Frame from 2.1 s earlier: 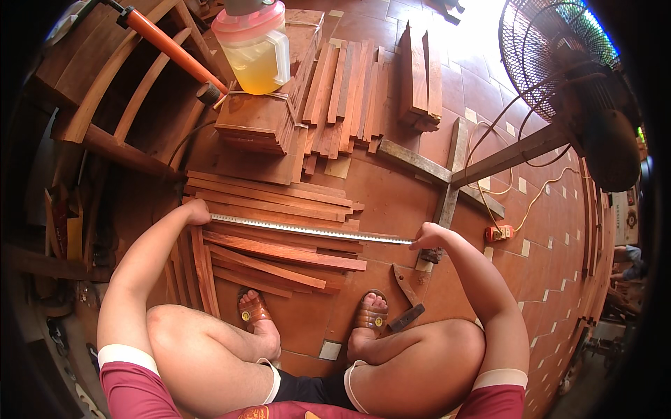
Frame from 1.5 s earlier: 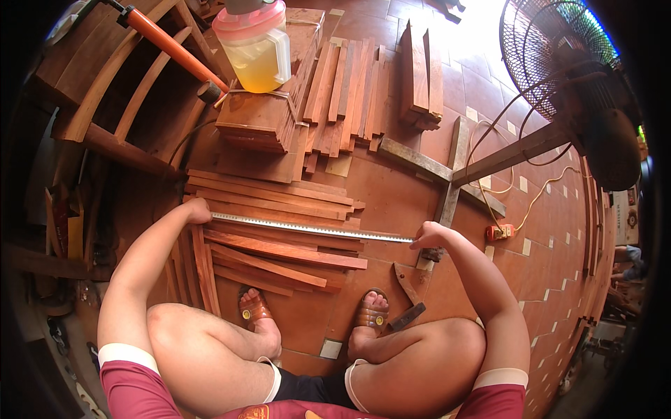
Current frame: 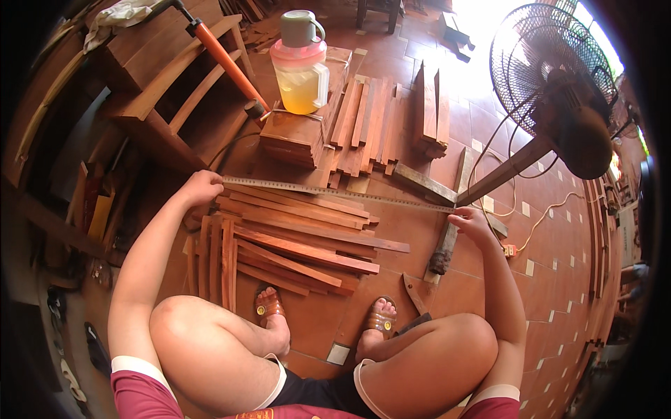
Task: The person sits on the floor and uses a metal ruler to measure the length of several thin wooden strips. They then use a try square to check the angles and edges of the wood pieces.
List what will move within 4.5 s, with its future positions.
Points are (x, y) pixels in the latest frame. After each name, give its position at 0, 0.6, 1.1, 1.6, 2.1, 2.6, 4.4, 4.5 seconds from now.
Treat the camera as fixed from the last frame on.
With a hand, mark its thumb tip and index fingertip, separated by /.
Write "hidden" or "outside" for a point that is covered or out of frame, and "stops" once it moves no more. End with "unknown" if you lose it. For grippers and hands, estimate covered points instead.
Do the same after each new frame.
long metal ruler: (338, 193) (336, 169) (334, 222) (328, 238) (328, 238) (327, 239) (325, 229) (325, 228)
left hand: (219, 188)/(220, 182) (202, 167)/(203, 159) (235, 214)/(233, 215) (233, 220)/(239, 217) (237, 220)/(241, 219) (234, 222)/(238, 221) (238, 219)/(235, 205) (238, 219)/(235, 205)
right hand: (449, 217)/(451, 216) (472, 202)/(470, 197) (434, 234)/(437, 236) (422, 253)/(426, 258) (422, 255)/(426, 261) (422, 255)/(427, 260) (413, 246)/(416, 248) (413, 246)/(416, 248)

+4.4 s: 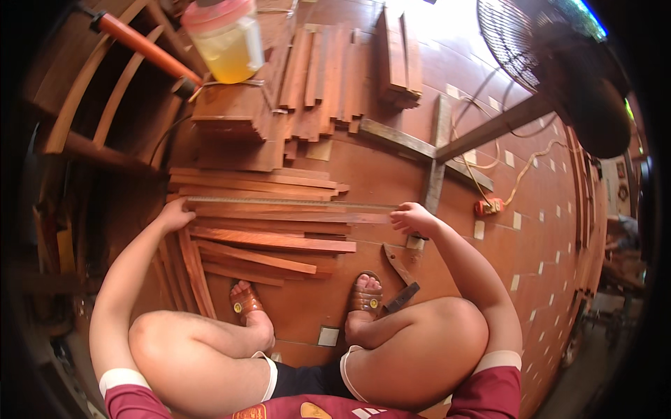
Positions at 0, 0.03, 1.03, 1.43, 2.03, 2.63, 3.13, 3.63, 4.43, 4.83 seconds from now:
thin reddish wooden strip: (294, 217) (295, 215) (297, 214) (290, 215) (287, 219) (300, 200) (188, 183) hidden hidden hidden
left hand: (194, 214)/(189, 197) (194, 214)/(188, 197) (198, 221)/(192, 215) (202, 218)/(198, 211) (207, 221)/(202, 204) (252, 217)/(249, 205) (174, 247)/(168, 238) (211, 325)/(205, 333) (164, 243)/(158, 238) (191, 206)/(187, 204)
right hand: (392, 214)/(396, 213) (392, 214)/(395, 214) (391, 226)/(394, 226) (383, 225)/(388, 228) (384, 221)/(388, 228) (395, 197)/(405, 172) (419, 211)/(410, 174) (376, 219)/(375, 199) (401, 213)/(407, 215) (402, 214)/(405, 217)

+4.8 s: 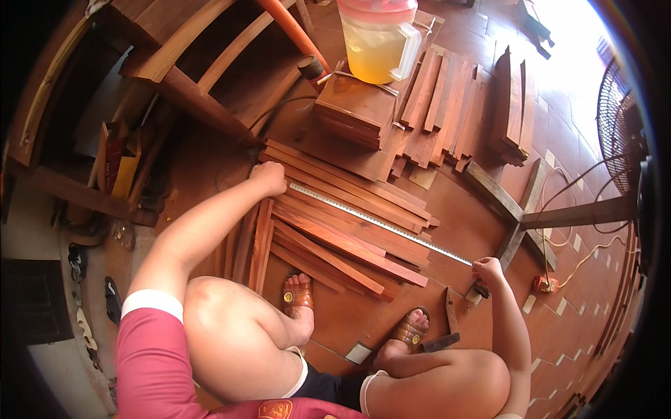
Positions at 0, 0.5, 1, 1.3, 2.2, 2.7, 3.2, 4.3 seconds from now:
long metal ruler: (380, 223) (373, 222) (369, 221) (366, 216) (378, 198) (385, 200) (364, 219) (391, 239)
thin reddish wooden strip: hidden hidden hidden hidden (356, 206) (359, 206) (351, 222) (351, 224)
left hand: (281, 185)/(276, 181) (277, 185)/(280, 180) (267, 178)/(269, 170) (266, 170)/(268, 163) (287, 184)/(291, 175) (303, 189)/(304, 184) (295, 205)/(296, 200) (296, 204)/(303, 192)
right hand: (474, 264)/(474, 268) (469, 262)/(469, 265) (465, 261)/(465, 263) (465, 257)/(465, 260) (457, 247)/(457, 250) (466, 252)/(466, 255) (467, 279)/(468, 282) (492, 282)/(491, 285)

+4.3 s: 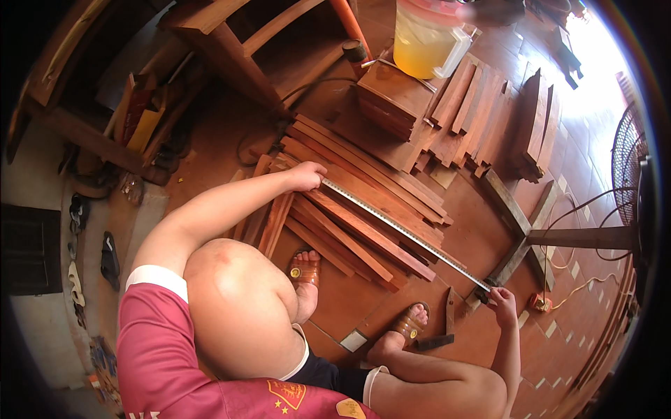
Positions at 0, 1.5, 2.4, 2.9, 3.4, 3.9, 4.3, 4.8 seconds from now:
long metal ruler: (404, 230) (404, 234) (398, 209) (416, 210) (428, 218) stops
thin reddish wooden strip: (367, 211) (391, 221) (393, 226) (391, 226) (422, 214) (468, 175) (443, 196) (380, 165)
left hand: (317, 181)/(324, 171) (316, 186)/(323, 173) (307, 162)/(311, 144) (335, 189)/(341, 179) (391, 221)/(402, 199) (427, 212)/(431, 189) (417, 245)/(422, 222) (382, 210)/(397, 196)
right hand: (493, 289)/(491, 292) (489, 286)/(487, 289) (486, 260)/(483, 260) (461, 265)/(460, 263) (488, 244)/(499, 221) (472, 319)/(474, 321) (446, 331)/(448, 335) (434, 341)/(436, 344)

